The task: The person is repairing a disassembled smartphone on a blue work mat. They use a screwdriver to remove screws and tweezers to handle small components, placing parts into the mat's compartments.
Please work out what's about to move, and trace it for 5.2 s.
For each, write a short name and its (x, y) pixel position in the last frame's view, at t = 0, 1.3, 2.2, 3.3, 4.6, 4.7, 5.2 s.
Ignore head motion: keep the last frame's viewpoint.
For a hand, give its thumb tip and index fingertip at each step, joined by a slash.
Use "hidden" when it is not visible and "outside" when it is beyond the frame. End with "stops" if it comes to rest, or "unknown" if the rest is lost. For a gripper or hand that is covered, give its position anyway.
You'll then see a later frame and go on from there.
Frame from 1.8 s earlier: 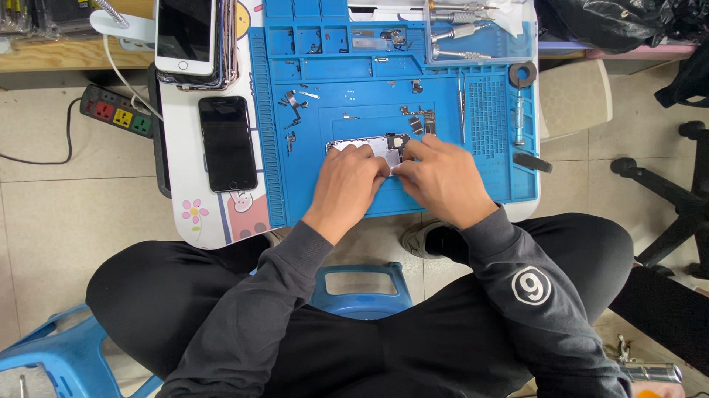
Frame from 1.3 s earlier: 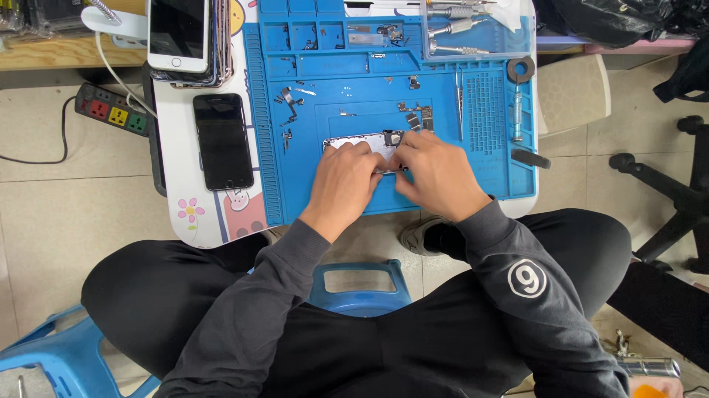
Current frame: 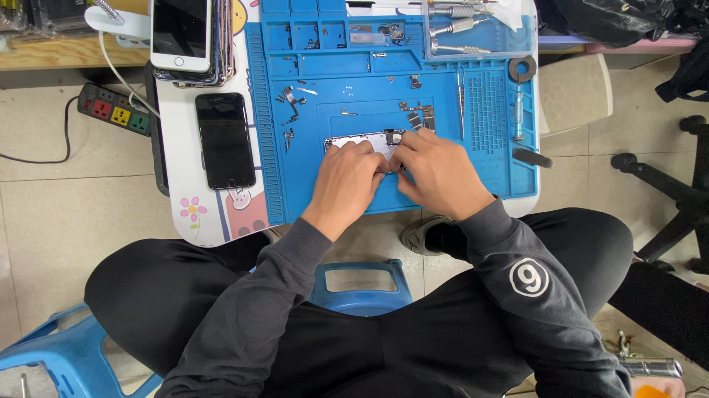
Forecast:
left hand: (386, 172)/(381, 170) (387, 168)/(382, 166) (389, 167)/(382, 165) (380, 173)/(382, 161) (365, 147)/(372, 137) (364, 147)/(371, 137) (364, 144)/(371, 127)
right hand: (402, 172)/(403, 168) (398, 169)/(401, 169) (401, 170)/(406, 170) (406, 173)/(394, 133) (406, 143)/(399, 127) (408, 141)/(409, 131) (391, 156)/(393, 157)

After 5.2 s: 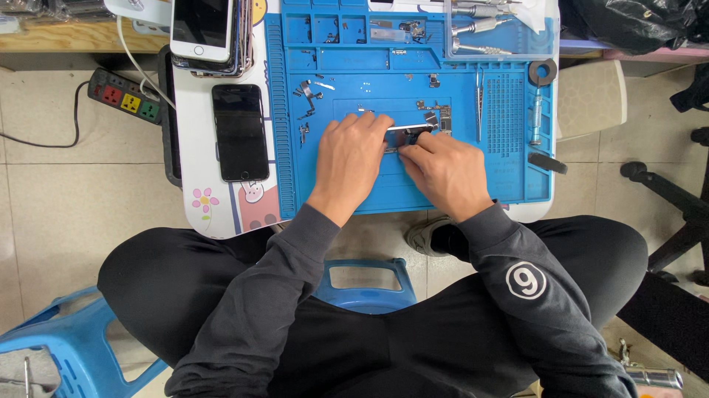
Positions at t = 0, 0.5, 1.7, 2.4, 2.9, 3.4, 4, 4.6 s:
metal tweezers: (480, 106) (480, 106) (483, 91) (428, 156) stops
left hand: (380, 142)/(389, 125) (379, 141)/(387, 122) (390, 153)/(389, 131) (389, 149)/(388, 124) (389, 150)/(388, 121) (381, 152)/(388, 122) (394, 152)/(389, 122) (392, 150)/(386, 127)
right hand: (407, 155)/(409, 157) (408, 149)/(412, 152) (480, 98)/(491, 96) (435, 160)/(433, 155) (434, 155)/(429, 155) (435, 155)/(431, 158) stops

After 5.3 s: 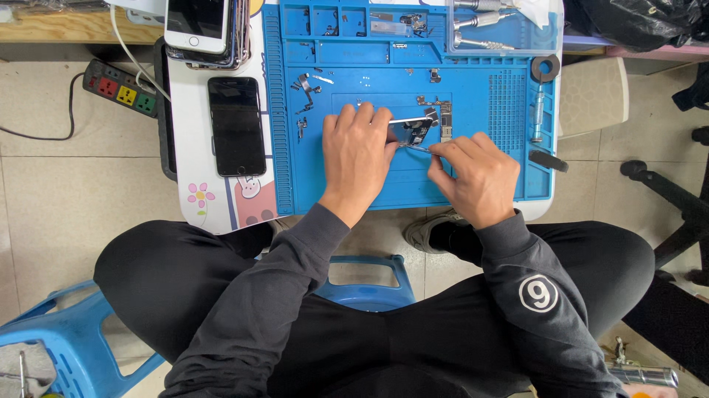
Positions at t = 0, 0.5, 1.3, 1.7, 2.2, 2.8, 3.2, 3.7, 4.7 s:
metal tweezers: (428, 151) (428, 152) (434, 157) (432, 157) (430, 156) (428, 156) (427, 155) (429, 158) (500, 130)
right hand: (437, 151)/(433, 155) (437, 149)/(434, 153) (436, 151)/(435, 152) (437, 152)/(435, 152) (437, 152)/(434, 150) (436, 153)/(434, 150) (436, 153)/(435, 150) (436, 153)/(433, 151) (498, 132)/(501, 128)

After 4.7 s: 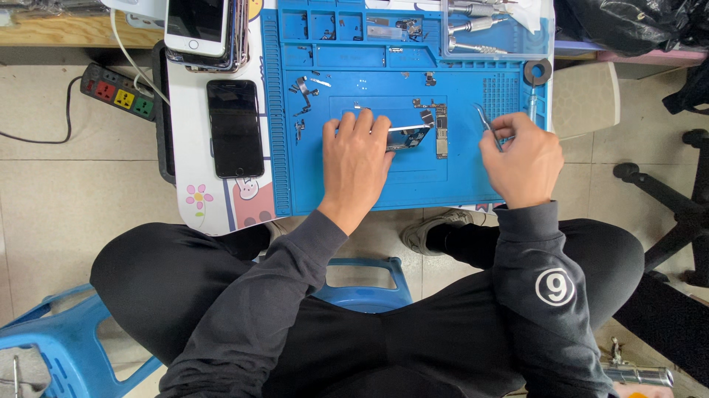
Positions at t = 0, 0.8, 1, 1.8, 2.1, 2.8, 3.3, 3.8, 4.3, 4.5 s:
opened smartphone housing: (390, 138) (390, 139) (389, 139) (389, 140) (389, 141) (389, 145) (397, 143) (411, 142) stops
metal tweezers: (490, 129) (512, 124) stops
light blue precision screwdriver: (532, 107) (533, 105) (533, 103) (521, 102) (451, 130) (454, 142) (469, 133) (482, 131) stops
left hand: (390, 152)/(382, 132) (392, 153)/(382, 133) (393, 152)/(380, 136) (391, 157)/(385, 133) (391, 158)/(386, 133) (394, 165)/(386, 136) (388, 75)/(388, 75) (408, 54)/(409, 56) (412, 49)/(413, 52) (413, 50)/(414, 49)
right hand: (491, 134)/(494, 130) (530, 115)/(536, 119) (533, 116)/(534, 124) (497, 97)/(482, 103) (432, 133)/(424, 130) (432, 143)/(425, 139) (434, 140)/(427, 135) stops

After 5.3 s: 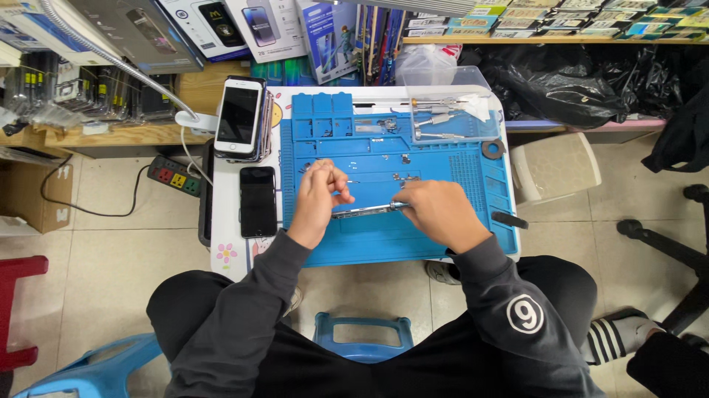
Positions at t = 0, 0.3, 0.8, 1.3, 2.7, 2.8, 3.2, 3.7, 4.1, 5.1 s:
light blue precision screwdriver: (399, 205) (399, 204) (400, 202) (454, 178) (425, 180) (425, 180) (425, 181) (424, 183) (423, 184) (419, 186)
left hand: (329, 167)/(338, 171) (340, 167)/(354, 186) (380, 185)/(382, 187) (377, 183)/(379, 182) (375, 188)/(377, 183) (375, 189)/(378, 181) (377, 191)/(373, 170) (378, 193)/(373, 173) (376, 193)/(374, 173) (377, 195)/(376, 180)
right hand: (405, 208)/(400, 203) (403, 210)/(398, 205) (403, 204)/(396, 200) (471, 155)/(432, 162) (417, 168)/(407, 178) (416, 168)/(407, 178) (409, 171)/(405, 178) (404, 176)/(403, 182) (400, 177)/(401, 182) (393, 180)/(396, 185)

